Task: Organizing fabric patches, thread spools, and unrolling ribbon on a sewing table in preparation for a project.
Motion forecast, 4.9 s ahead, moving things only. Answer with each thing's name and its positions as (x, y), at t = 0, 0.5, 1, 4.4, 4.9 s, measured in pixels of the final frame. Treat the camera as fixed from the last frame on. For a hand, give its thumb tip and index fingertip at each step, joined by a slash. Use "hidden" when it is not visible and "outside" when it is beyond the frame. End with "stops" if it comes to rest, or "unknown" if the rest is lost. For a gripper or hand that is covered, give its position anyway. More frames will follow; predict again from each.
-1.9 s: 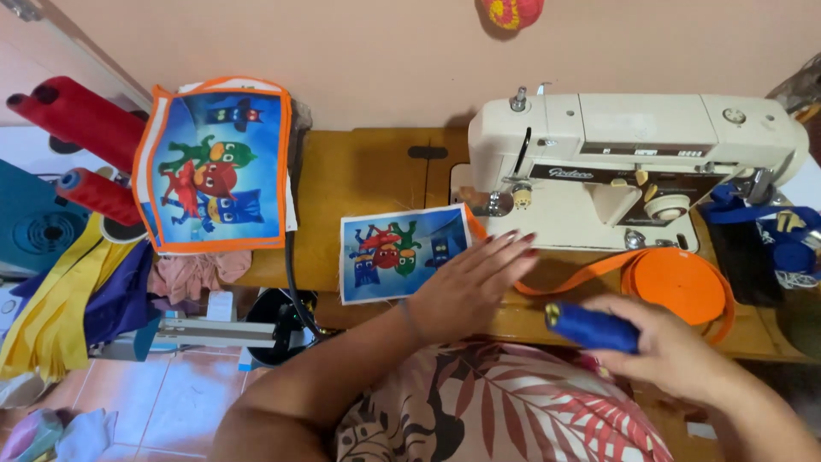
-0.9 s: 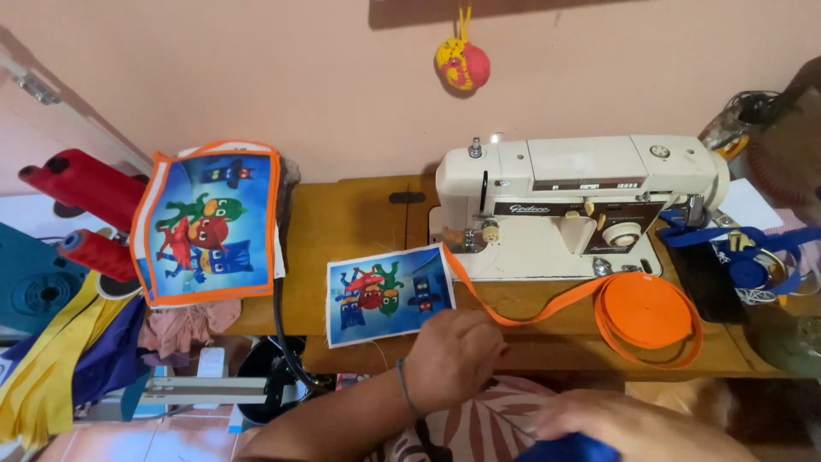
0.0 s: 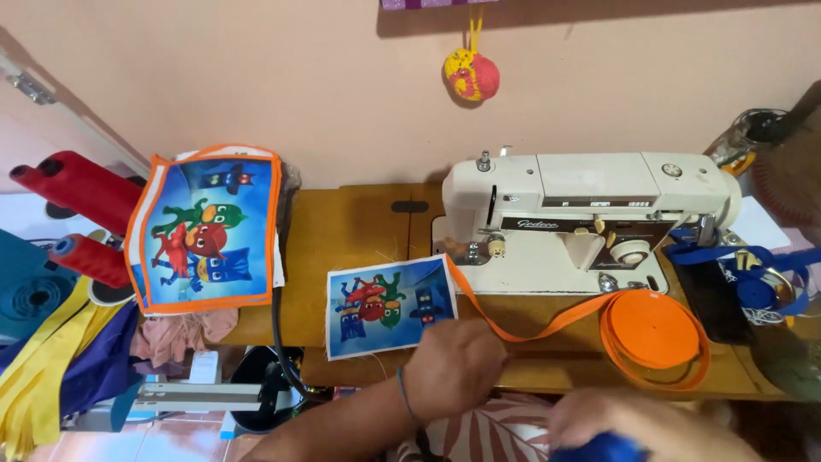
blue thread cone: (598, 450) (544, 400) (569, 352) (520, 260) (520, 260)
orange thread cone: hidden hidden hidden (494, 51) (329, 251)
left hand: (505, 348)/(486, 367) (502, 368)/(489, 376) (516, 398)/(494, 399) outside (329, 244)/(315, 246)
right hand: outside/(566, 443) (563, 440)/(546, 381) (587, 380)/(587, 334) outside (702, 5)/(715, 10)

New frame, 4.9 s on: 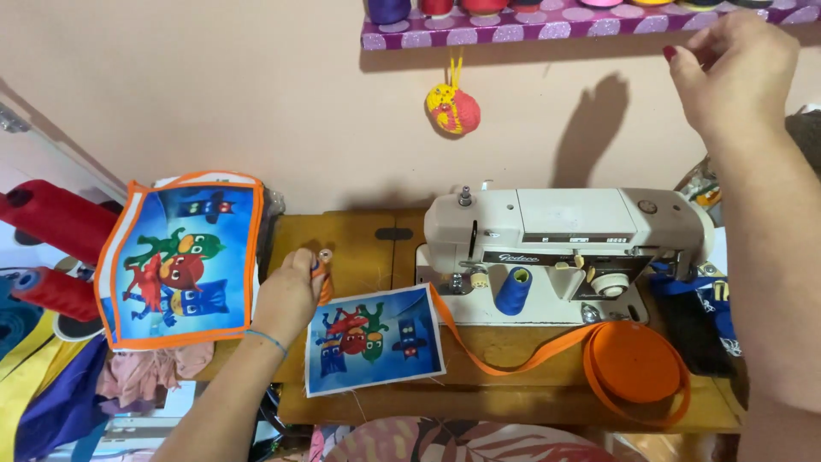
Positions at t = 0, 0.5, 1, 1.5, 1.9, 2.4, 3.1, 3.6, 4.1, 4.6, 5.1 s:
orange thread cone: (322, 278) (321, 285) (351, 299) (327, 284) (309, 272) (304, 276) stops
bobbin with orange thread: (326, 254) (322, 262) (347, 283) (327, 268) (314, 257) (304, 252) hidden hidden (330, 310) stops
metal slide plate: (435, 275) (435, 275) (435, 275) (435, 275) (435, 275) (435, 275) (435, 275) (429, 276) (423, 277) (419, 278) (413, 279)
left hand: (322, 271)/(308, 274) (318, 280)/(309, 276) (350, 298)/(338, 268) (355, 295)/(347, 277) (322, 260)/(321, 254) (312, 255)/(308, 252) (347, 327)/(338, 302) (369, 340)/(361, 311) (427, 274)/(428, 280) (454, 286)/(440, 273) (449, 273)/(430, 275)
right hand: (680, 50)/(693, 55) (569, 113)/(578, 119) (350, 277)/(345, 271) (338, 283)/(332, 282) (346, 285)/(345, 286) outside (427, 398)/(421, 351) (385, 322)/(395, 273) (437, 352)/(436, 309) (460, 362)/(456, 317) (480, 361)/(461, 346)

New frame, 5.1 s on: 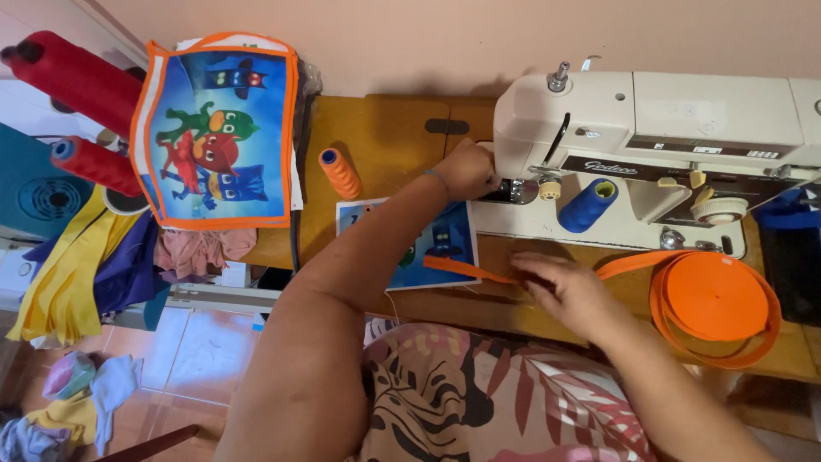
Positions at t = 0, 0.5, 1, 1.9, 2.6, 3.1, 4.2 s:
bobbin with blue thread: hidden hidden (508, 267) (523, 274) (526, 293) (531, 281) (524, 287)
metal bobbin case: hidden (514, 249) (502, 268) hidden (408, 223) stops
left hand: (505, 180)/(482, 181) (505, 258)/(509, 243) (503, 276)/(505, 252) (407, 227)/(398, 213) (475, 224)/(482, 244) (513, 308)/(528, 255) (514, 304)/(516, 297)
right hand: (531, 283)/(512, 264) (518, 252)/(510, 236) (513, 275)/(510, 252) (528, 286)/(523, 263) (529, 299)/(530, 286) (535, 298)/(542, 269) (519, 302)/(525, 282)

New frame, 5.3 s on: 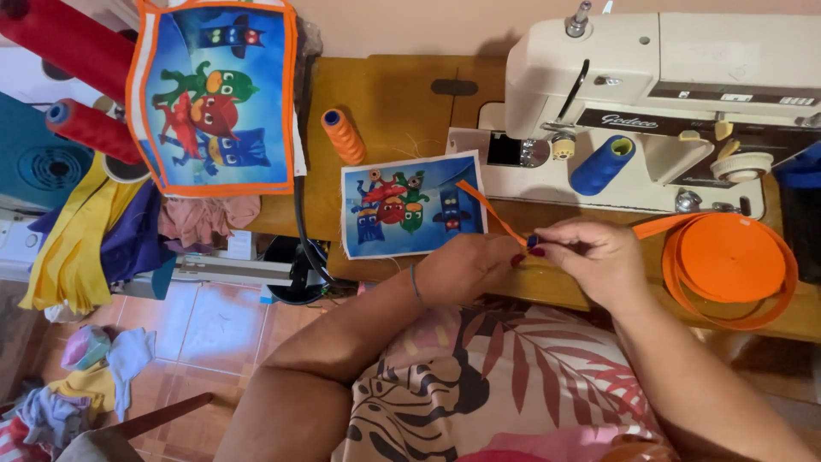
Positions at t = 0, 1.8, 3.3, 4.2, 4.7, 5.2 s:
bobbin with blue thread: (532, 240) (515, 230) (538, 228) (623, 162) (612, 167) (609, 168)
left hand: (513, 264)/(512, 264) (508, 236)/(521, 220) (532, 234)/(539, 208) (610, 187)/(591, 152) (599, 191)/(597, 161) (597, 194)/(593, 165)

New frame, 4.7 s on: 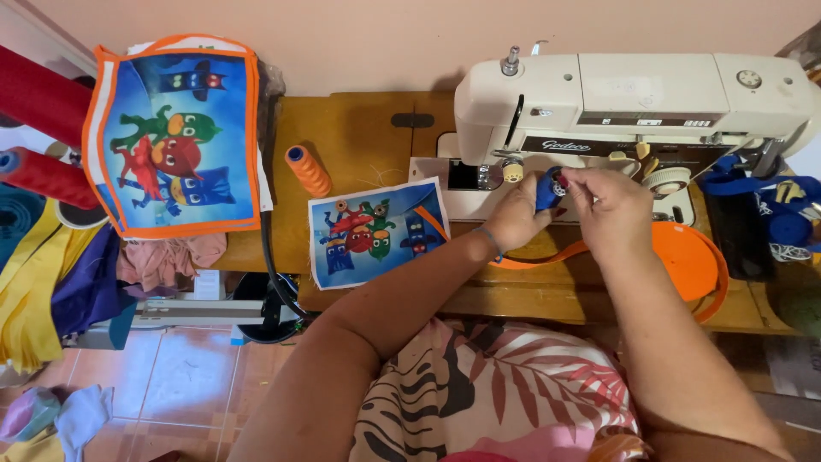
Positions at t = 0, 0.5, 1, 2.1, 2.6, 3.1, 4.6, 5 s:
blue thread cone: (548, 190) (549, 189) (558, 203) hidden hidden hidden hidden hidden
orange thread cone: (308, 171) (308, 171) (308, 171) (308, 171) (308, 171) (299, 172) (561, 217) (565, 193)
bobbin with orange thread: (343, 205) (343, 205) (343, 205) (343, 205) (343, 205) hidden hidden (370, 218)
left hand: (553, 210)/(548, 183) (551, 213)/(545, 187) (563, 225)/(562, 189) (491, 275)/(503, 242) (487, 287)/(495, 254) (330, 195)/(291, 162) (341, 212)/(336, 206) (370, 222)/(372, 213)
right hand: (566, 178)/(563, 171) (564, 181)/(559, 175) (556, 237)/(576, 199) unknown

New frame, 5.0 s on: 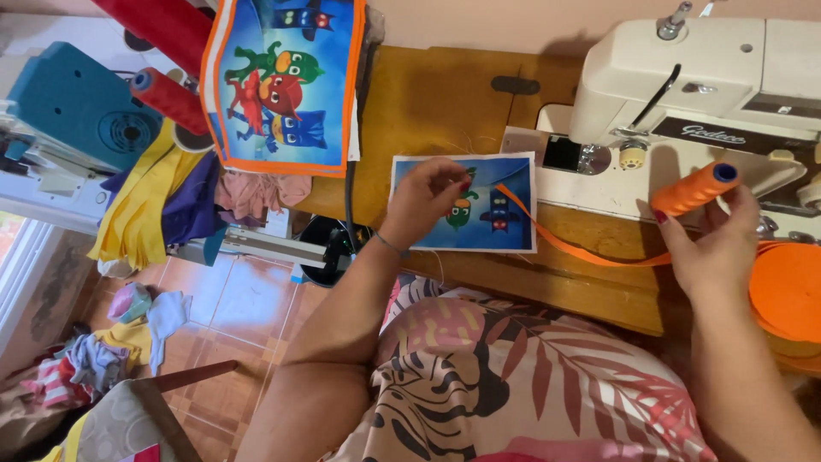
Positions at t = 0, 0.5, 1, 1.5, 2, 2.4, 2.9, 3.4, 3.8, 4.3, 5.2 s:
bobbin with orange thread: (464, 182) (575, 247) (584, 241) (585, 244) (572, 248) (591, 247) (598, 241) (583, 244) hidden hidden hidden
metal bobbin case: (468, 178) (468, 178) (468, 178) (468, 178) (468, 178) (468, 178) (462, 178) (570, 232) (584, 237) (582, 244) (578, 245)
left hand: (463, 187)/(467, 177) (564, 246)/(580, 227) (576, 248)/(591, 231) (571, 247)/(585, 230) (567, 252)/(574, 236) (528, 222)/(534, 203) (471, 184)/(469, 175) (569, 237)/(572, 217) (578, 247)/(584, 222) (577, 251)/(586, 219) (571, 242)/(577, 222)
right hand: (669, 214)/(726, 183) (591, 252)/(595, 228) (591, 249)/(595, 235) (597, 250)/(597, 248) (577, 262)/(581, 230) (589, 255)/(593, 240) (601, 254)/(603, 234) (586, 250)/(592, 235) (589, 249)/(600, 231) (585, 251)/(596, 231) (590, 254)/(585, 251)

